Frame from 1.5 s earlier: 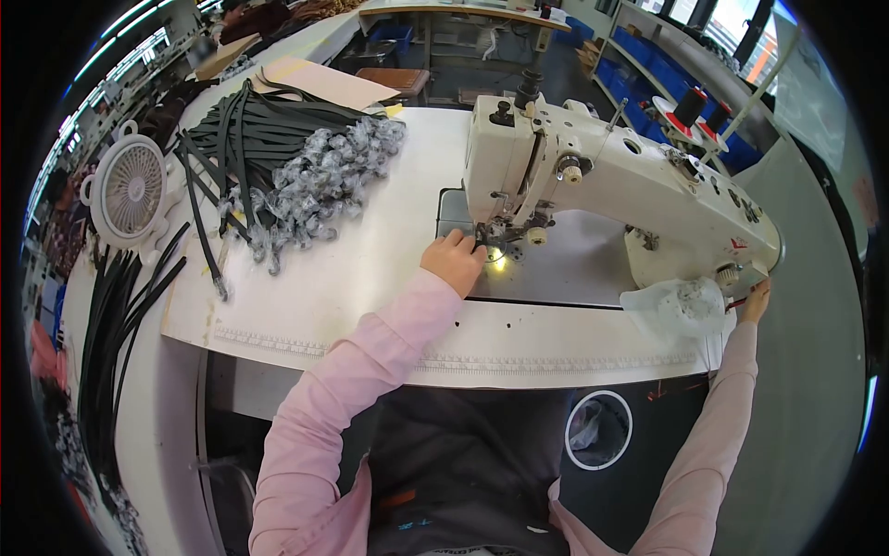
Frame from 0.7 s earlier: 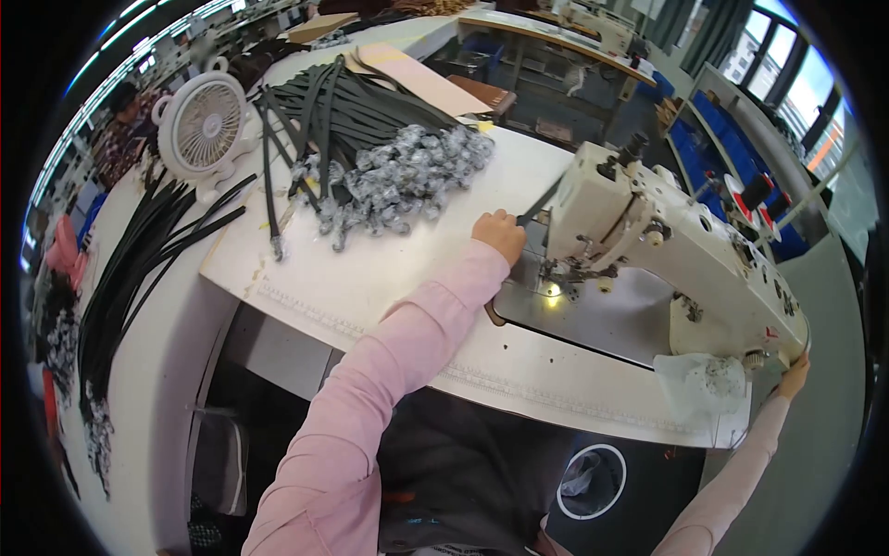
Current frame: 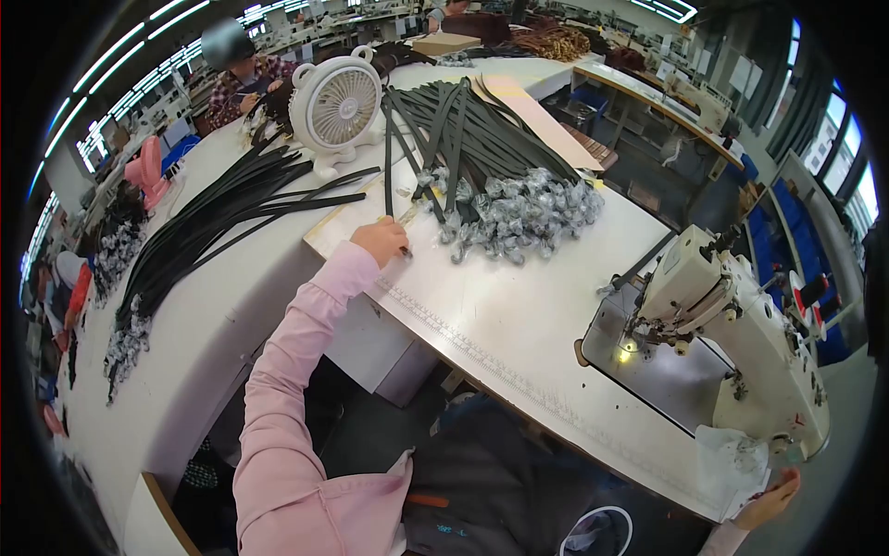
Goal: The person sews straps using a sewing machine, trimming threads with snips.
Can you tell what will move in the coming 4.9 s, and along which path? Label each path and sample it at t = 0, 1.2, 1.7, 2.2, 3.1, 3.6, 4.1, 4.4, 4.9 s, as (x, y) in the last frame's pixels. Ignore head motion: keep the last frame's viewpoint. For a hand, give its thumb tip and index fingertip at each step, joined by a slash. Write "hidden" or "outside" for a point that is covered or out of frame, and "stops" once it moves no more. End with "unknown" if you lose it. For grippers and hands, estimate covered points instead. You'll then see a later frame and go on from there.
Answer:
black strap with plastic-wrapped clasp: (388, 164) (601, 401) (590, 401) (596, 396) (603, 395) (600, 399) (596, 404) stops
left hand: (399, 252)/(402, 248) (599, 351)/(615, 323) (606, 357)/(613, 343) (611, 350)/(621, 337) stops
right hand: (798, 481)/(793, 466) (550, 459)/(538, 456) (809, 467)/(809, 461) (834, 414)/(833, 422) (832, 409)/(830, 419) (810, 462)/(806, 459) (810, 459)/(808, 451) (829, 444)/(825, 444) (813, 468)/(810, 462)

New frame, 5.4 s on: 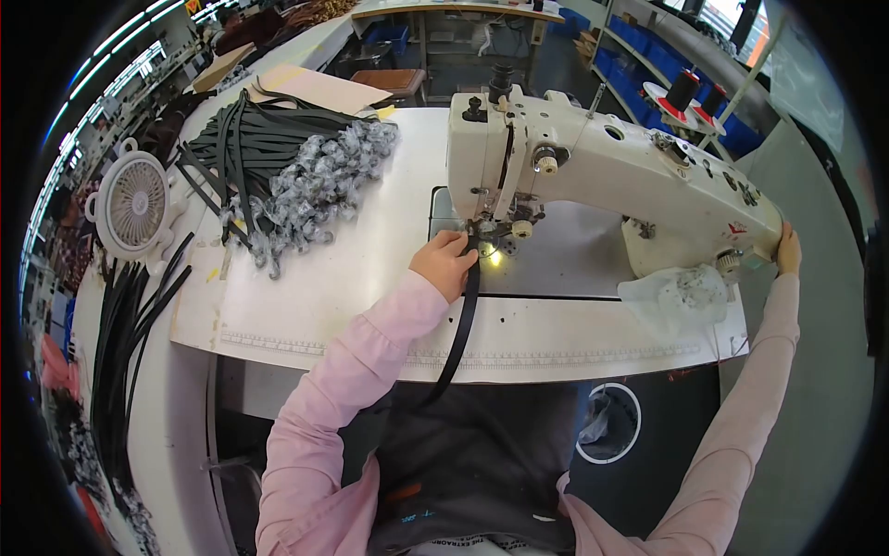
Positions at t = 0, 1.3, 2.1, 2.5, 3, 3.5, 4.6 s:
black strap with plastic-wrapped clasp: (463, 334) (460, 335) (468, 335) (466, 335) (477, 340) (477, 341) (470, 302)
metal thread snips on red cord: hidden hidden hidden hidden hidden (525, 383) (506, 334)
left hand: (460, 266)/(474, 251) (459, 264)/(469, 250) (460, 268)/(469, 246) (460, 270)/(467, 248) (460, 277)/(469, 262) (461, 280)/(469, 265) (478, 171)/(472, 150)
right hand: (788, 219)/(784, 224) (781, 204)/(779, 207) (776, 257)/(769, 250) (786, 221)/(787, 221) (795, 264)/(791, 264) (515, 366)/(511, 347) (482, 335)/(485, 302)

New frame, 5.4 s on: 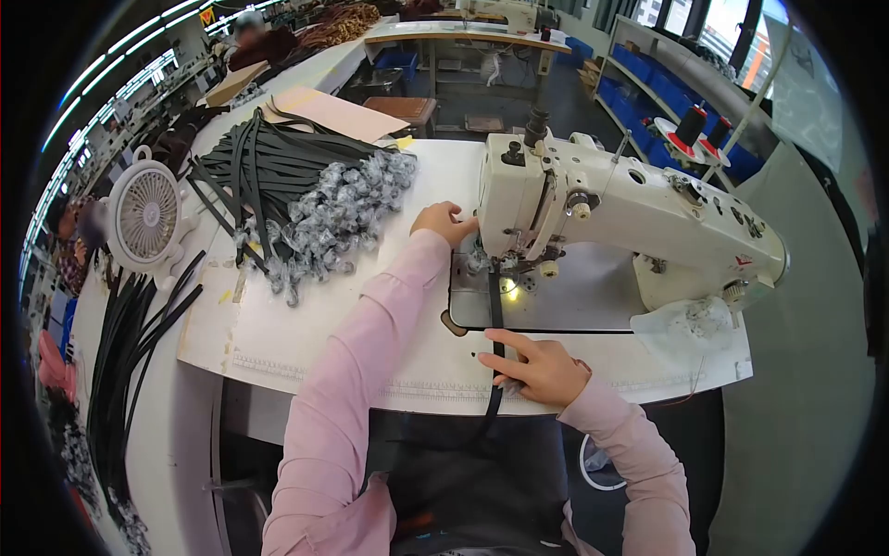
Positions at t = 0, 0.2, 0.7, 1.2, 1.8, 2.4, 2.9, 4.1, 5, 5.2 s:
black strap with plastic-wrapped clasp: hidden hidden (455, 174) (425, 196) (424, 204) (209, 173) (121, 364) hidden hidden hidden
black strap with plastic-wrapped clasp: (497, 347) (499, 335) (501, 352) (501, 352) (496, 352) (494, 344) (491, 348) (500, 344) (501, 325) (501, 314)
metal thread snips on red cord: (508, 385) (509, 390) (539, 353) (458, 264) (504, 377) (503, 377) (507, 379) stops
left hand: (471, 226)/(456, 219) (479, 226)/(467, 220) (445, 218)/(448, 218) (421, 273)/(418, 247) (423, 284)/(419, 250) (216, 209)/(220, 191) (96, 448)/(101, 441) (485, 322)/(502, 299) (487, 325)/(496, 300) (490, 313)/(494, 297)
right hand: (505, 377)/(496, 359) (504, 379)/(497, 365) (515, 364)/(527, 338) (475, 283)/(478, 275) (497, 368)/(489, 356) (495, 365)/(490, 360) (494, 366)/(489, 358) (505, 375)/(503, 368) stops

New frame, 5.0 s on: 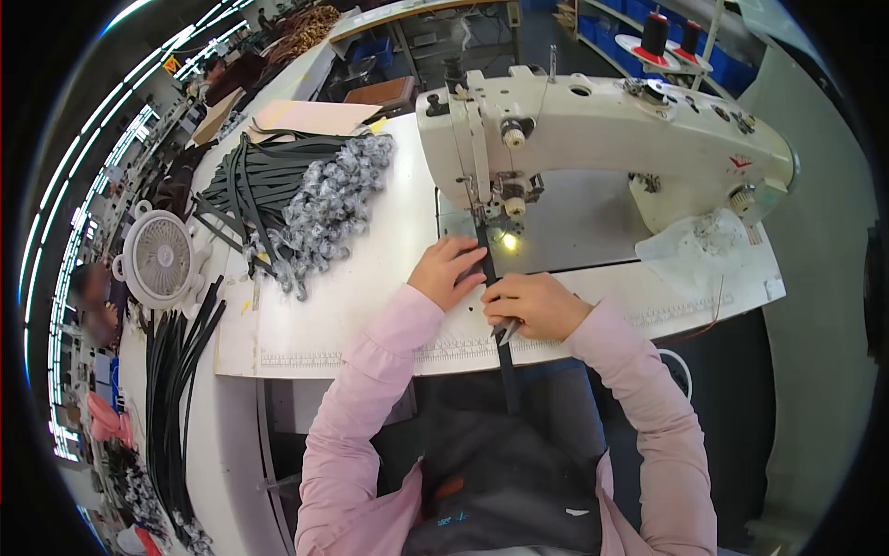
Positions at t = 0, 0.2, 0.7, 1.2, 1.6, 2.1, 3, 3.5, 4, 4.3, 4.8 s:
black strap with plastic-wrapped clasp: (490, 275) (488, 265) (480, 250) (473, 237) (474, 234) (476, 230) (453, 176) (452, 177) (453, 176) (405, 164) (393, 171)
metal thread snips on red cord: (506, 329) (506, 331) (505, 334) (504, 332) (501, 315) (516, 312) hidden hidden hidden hidden hidden
right hand: (504, 323)/(497, 318) (501, 324)/(495, 316) (499, 323)/(490, 314) (504, 321)/(491, 314) (505, 301)/(488, 291) (514, 295)/(508, 287) (805, 140)/(805, 134) (789, 190)/(783, 188) (798, 171)/(789, 174) stops

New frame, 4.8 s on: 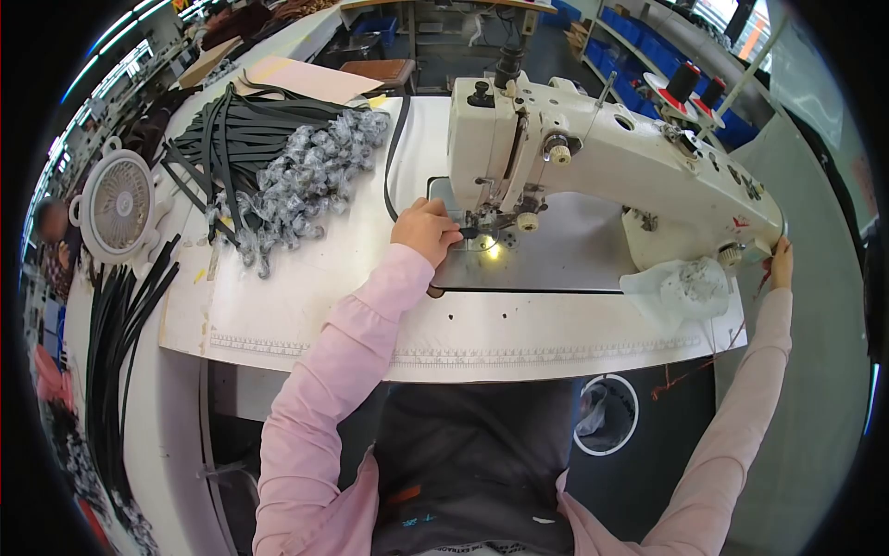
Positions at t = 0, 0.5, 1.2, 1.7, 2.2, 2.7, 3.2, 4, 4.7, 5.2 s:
black strap with plastic-wrapped clasp: (392, 153) (388, 152) (386, 153) (383, 154) (384, 154) (391, 193) (400, 198) (419, 298) (487, 382) (490, 321)
metal thread snips on red cord: hidden hidden hidden hidden hidden hidden hidden (535, 333) (501, 355) (502, 362)
left hand: (457, 236)/(455, 230) (458, 237)/(457, 232) (458, 232)/(456, 225) (458, 229)/(456, 223) (457, 230)/(457, 224) (480, 281)/(468, 278) (468, 278)/(469, 276) (476, 349)/(477, 343) (485, 437)/(483, 423) (459, 362)/(464, 346)
right hand: (781, 234)/(775, 237) (772, 251)/(764, 245) (783, 236)/(775, 233) (789, 223)/(784, 222) (782, 234)/(775, 234) (782, 235)/(774, 236) (774, 255)/(767, 249) (530, 323)/(529, 316) (494, 350)/(489, 341) (497, 359)/(494, 352)

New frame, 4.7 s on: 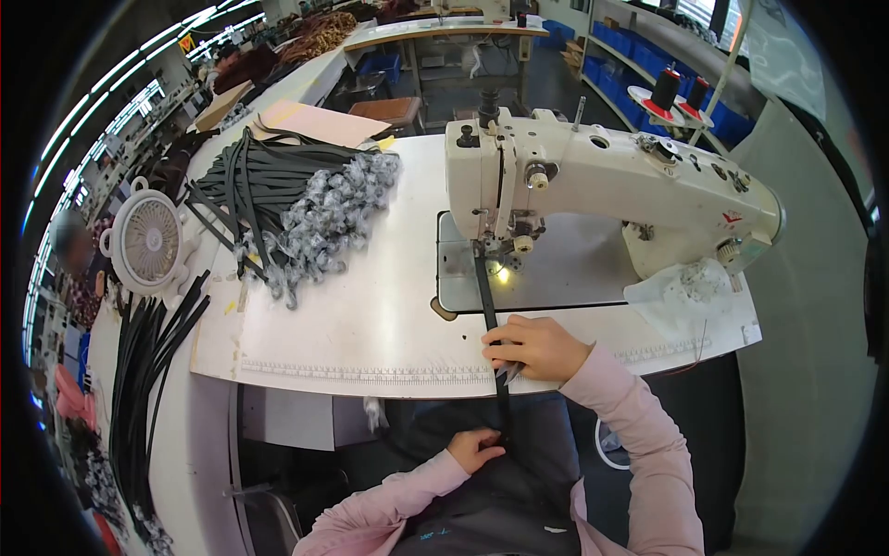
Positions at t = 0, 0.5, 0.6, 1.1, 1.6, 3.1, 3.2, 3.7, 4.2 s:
black strap with plastic-wrapped clasp: (501, 396) (498, 337) (499, 333) (489, 334) (484, 317) (481, 302) (480, 299) (479, 295) (481, 290)
left hand: (503, 451)/(501, 438) (471, 376)/(475, 361) (471, 336)/(479, 317) (477, 313)/(476, 281) stops

